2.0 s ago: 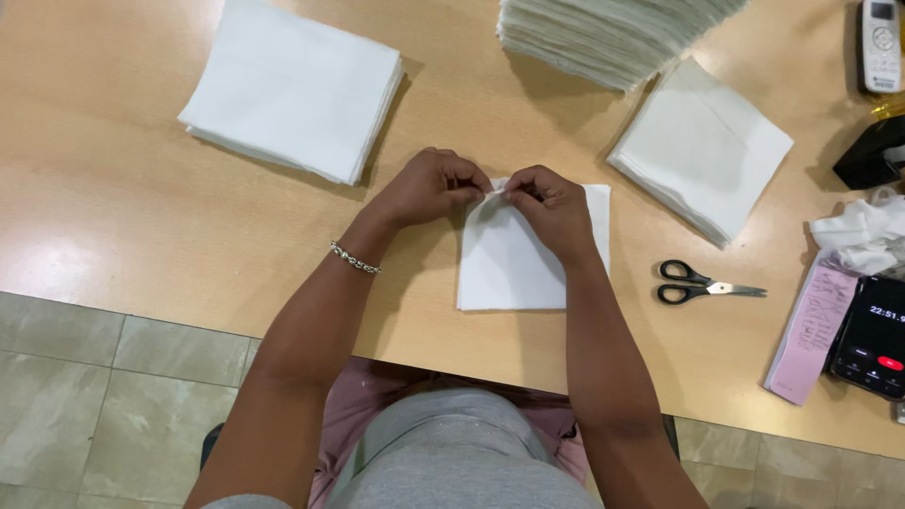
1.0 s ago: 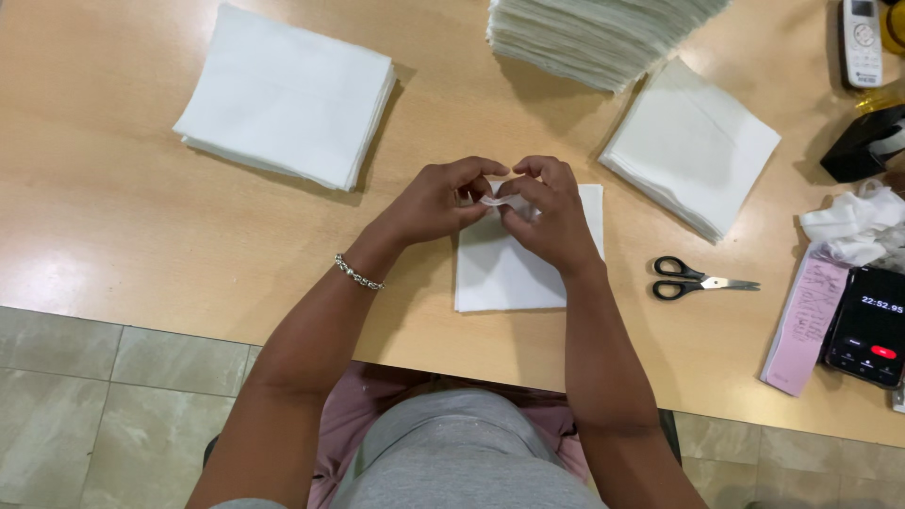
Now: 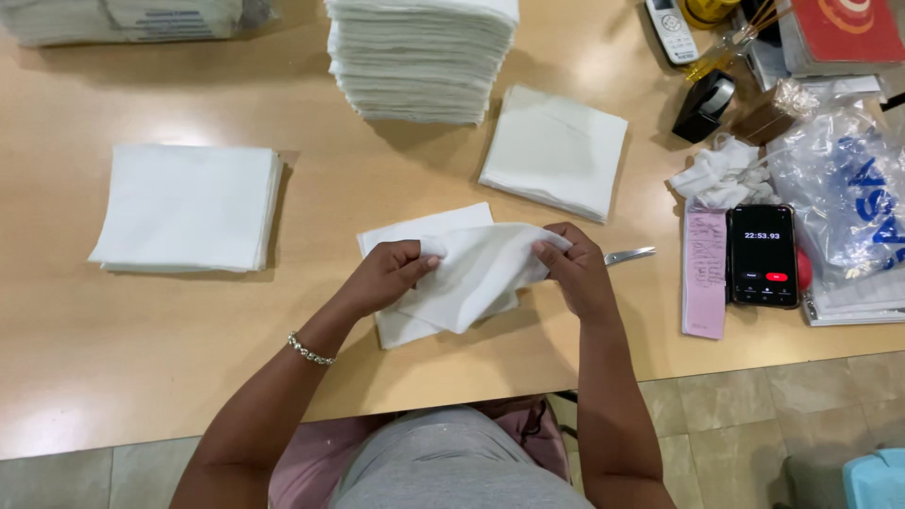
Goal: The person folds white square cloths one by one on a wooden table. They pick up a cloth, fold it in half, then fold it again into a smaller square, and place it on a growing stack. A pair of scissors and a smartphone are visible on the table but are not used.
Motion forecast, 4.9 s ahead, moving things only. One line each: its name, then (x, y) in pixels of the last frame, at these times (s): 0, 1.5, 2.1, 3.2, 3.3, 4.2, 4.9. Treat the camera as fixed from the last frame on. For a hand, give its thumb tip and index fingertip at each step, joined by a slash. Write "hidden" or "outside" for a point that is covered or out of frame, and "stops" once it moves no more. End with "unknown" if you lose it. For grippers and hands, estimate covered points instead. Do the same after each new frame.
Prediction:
white square cloth: (481, 271) (563, 150) (554, 153) stops
white square cloth: (421, 276) (421, 276) (421, 276) (452, 279) (450, 277) stops
left hand: (430, 261)/(427, 271) (517, 115)/(507, 119) (497, 143)/(482, 129) (357, 245)/(361, 237) (357, 247)/(361, 238) (375, 243)/(372, 240) (371, 239)/(367, 216)
right hand: (539, 244)/(542, 240) (618, 134)/(625, 139) (619, 168)/(643, 150) (379, 245)/(386, 242) (379, 248)/(386, 244) (384, 236)/(387, 234) (397, 227)/(392, 218)

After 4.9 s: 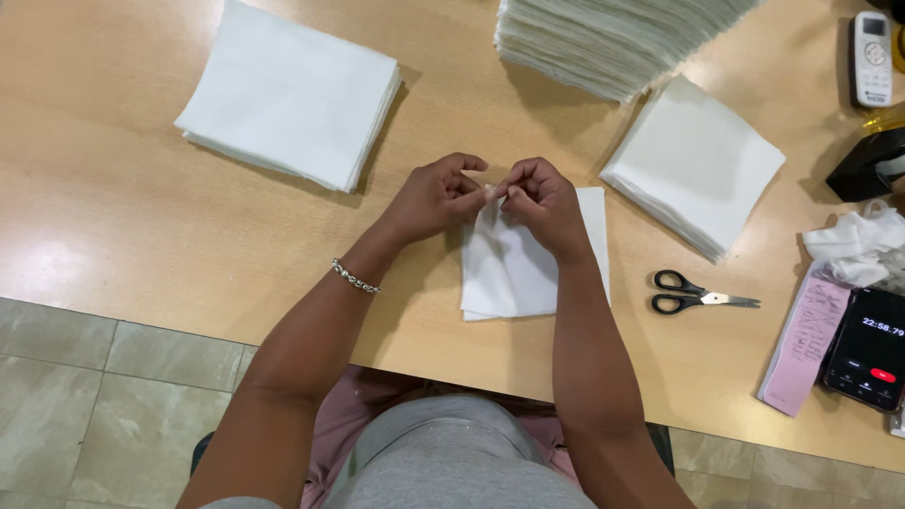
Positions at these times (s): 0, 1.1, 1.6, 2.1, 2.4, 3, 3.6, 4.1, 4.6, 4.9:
white square cloth: (526, 257) (532, 258) (531, 240) (394, 205) (315, 151) (290, 87) (277, 77) (282, 90) stops
left hand: (484, 197)/(484, 170) (505, 224)/(513, 223) (452, 187)/(461, 205) (318, 177)/(329, 172) (246, 96)/(239, 126) (229, 36)/(229, 36) (213, 42)/(195, 35) (230, 56)/(193, 26) (444, 176)/(449, 163) (453, 191)/(457, 179)
right hand: (510, 192)/(508, 181) (573, 230)/(576, 219) (622, 236)/(632, 226) (468, 165)/(466, 172) (400, 105)/(397, 113) (359, 82)/(367, 85) (327, 141)/(374, 100) (391, 177)/(404, 153) (482, 215)/(490, 214) (478, 206)/(486, 197)

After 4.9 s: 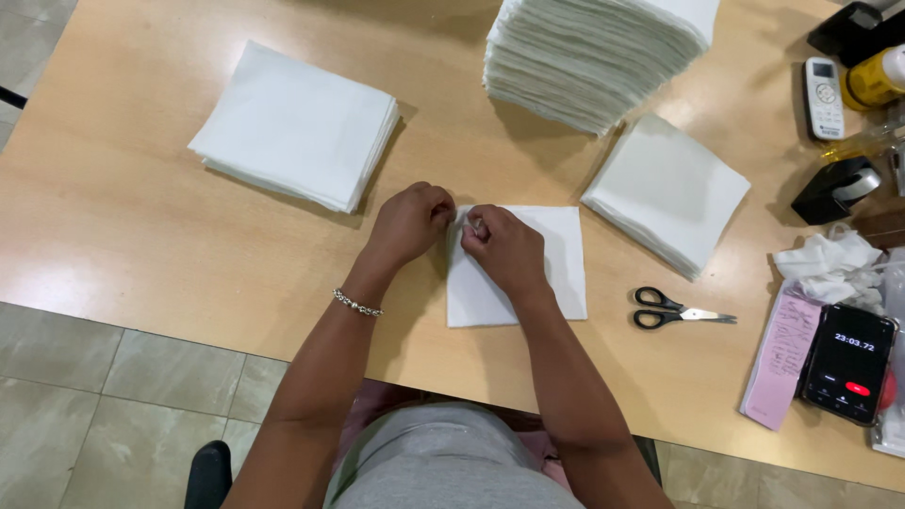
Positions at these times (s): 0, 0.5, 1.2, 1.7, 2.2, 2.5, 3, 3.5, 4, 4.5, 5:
white square cloth: (515, 269) (510, 266) (504, 267) (506, 266) (505, 267) (504, 267) (503, 267) (502, 267) (520, 272) (532, 278) (506, 282)
left hand: (445, 217)/(449, 207) (456, 226)/(457, 218) (467, 219)/(467, 214) (479, 224)/(471, 223) (472, 217)/(466, 220) (476, 225)/(473, 226) (474, 219)/(471, 219) (487, 251)/(494, 234) (497, 273)/(490, 235) (529, 288)/(532, 279) (420, 249)/(438, 241)
right hand: (468, 231)/(475, 223) (476, 221)/(481, 220) (481, 222)/(483, 215) (484, 222)/(483, 207) (489, 223)/(493, 215) (482, 228)/(486, 222) (500, 231)/(502, 229) (495, 249)/(493, 224) (550, 266)/(550, 263) (537, 276)/(530, 225) (584, 295)/(592, 281)

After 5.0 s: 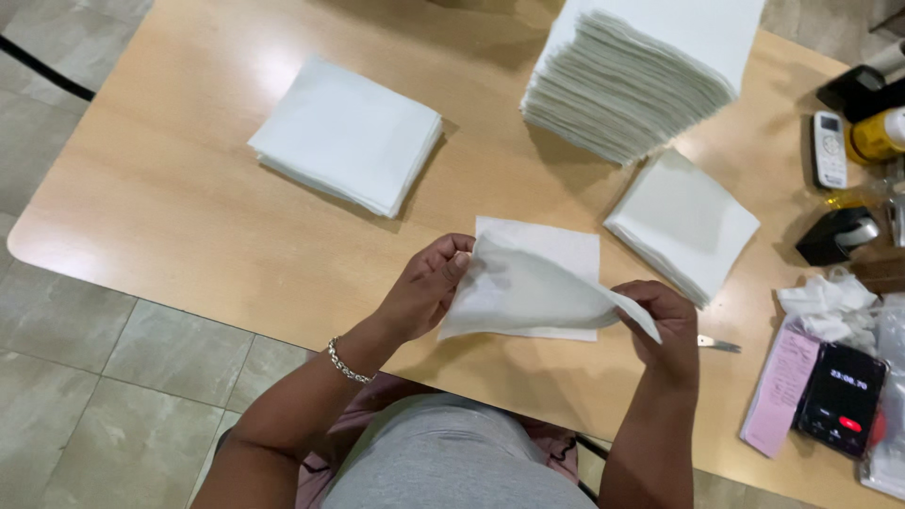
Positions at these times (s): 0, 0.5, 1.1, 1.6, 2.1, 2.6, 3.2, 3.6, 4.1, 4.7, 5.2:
white square cloth: (537, 290) (367, 144) (357, 131) (356, 129) stops
white square cloth: (554, 245) (554, 245) (554, 245) (554, 245) (554, 245) (550, 272) (721, 227) (705, 208) (704, 212) (680, 215) (680, 215)
left hand: (465, 252)/(480, 246) (316, 118)/(319, 94) (298, 78)/(299, 76) (294, 82)/(294, 85) (388, 167)/(383, 138) (487, 236)/(484, 229) (653, 200)/(656, 179) (656, 186)/(646, 171) (658, 199)/(647, 173) (672, 215)/(665, 185) (529, 208)/(503, 227)
right hand: (610, 308)/(618, 296) (434, 140)/(433, 140) (408, 130)/(417, 123) (410, 133)/(432, 120) (450, 222)/(470, 192) (590, 271)/(597, 272) (740, 269)/(765, 246) (743, 237)/(769, 234) (744, 243)/(770, 240) (709, 202)/(744, 201) (607, 39)/outside

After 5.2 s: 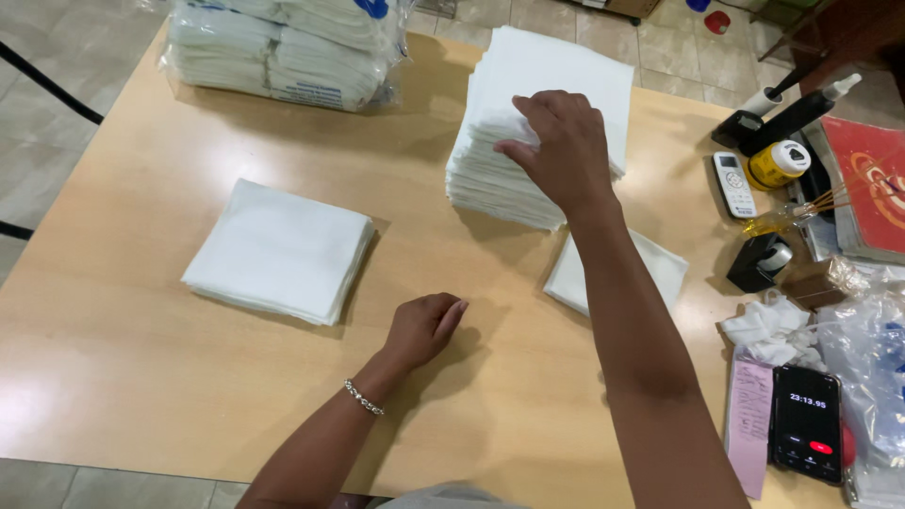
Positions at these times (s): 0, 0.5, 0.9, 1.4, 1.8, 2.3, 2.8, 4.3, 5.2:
small bundle of white cloths: (552, 96) (552, 85) (694, 165) (443, 360) (461, 360) stops
left hand: (463, 304)/(443, 325) (451, 292)/(441, 314) (439, 300)/(491, 292) (387, 311)/(451, 300) (363, 308)/(359, 291) (422, 345)/(404, 317) (420, 299)/(418, 289) (418, 302)/(412, 288) (422, 307)/(420, 311)
right hand: (500, 147)/(517, 101) (572, 70)/(574, 96) (766, 132)/(740, 116) (510, 367)/(554, 330) (512, 367)/(555, 331) (428, 358)/(434, 341) (430, 310)/(431, 296) (437, 311)/(442, 311) (437, 315)/(439, 314)

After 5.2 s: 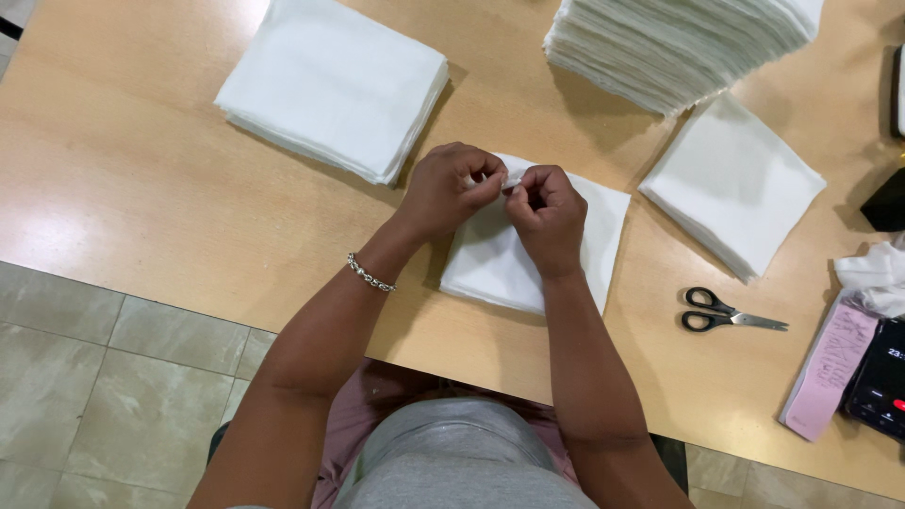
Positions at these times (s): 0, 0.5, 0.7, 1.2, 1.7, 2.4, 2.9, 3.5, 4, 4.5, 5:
white square cloth: (523, 235) (524, 234) (523, 234) (555, 257) (680, 291) (741, 225) (734, 184) stops
left hand: (507, 174)/(502, 179) (494, 172)/(499, 159) (505, 190)/(510, 163) (506, 260)/(517, 252) (662, 189)/(664, 178) (729, 164)/(727, 158) (706, 130)/(697, 128) (595, 134)/(584, 110) (479, 178)/(480, 163) (476, 168)/(477, 165) (493, 183)/(495, 153)
right hand: (520, 188)/(523, 187) (533, 187)/(535, 182) (538, 197)/(553, 164) (607, 249)/(607, 243) (800, 318)/(796, 309) (827, 243)/(828, 236) (812, 203)/(806, 201) (764, 250)/(833, 244) (535, 187)/(536, 174) (510, 184)/(516, 164) (519, 177)/(522, 172)

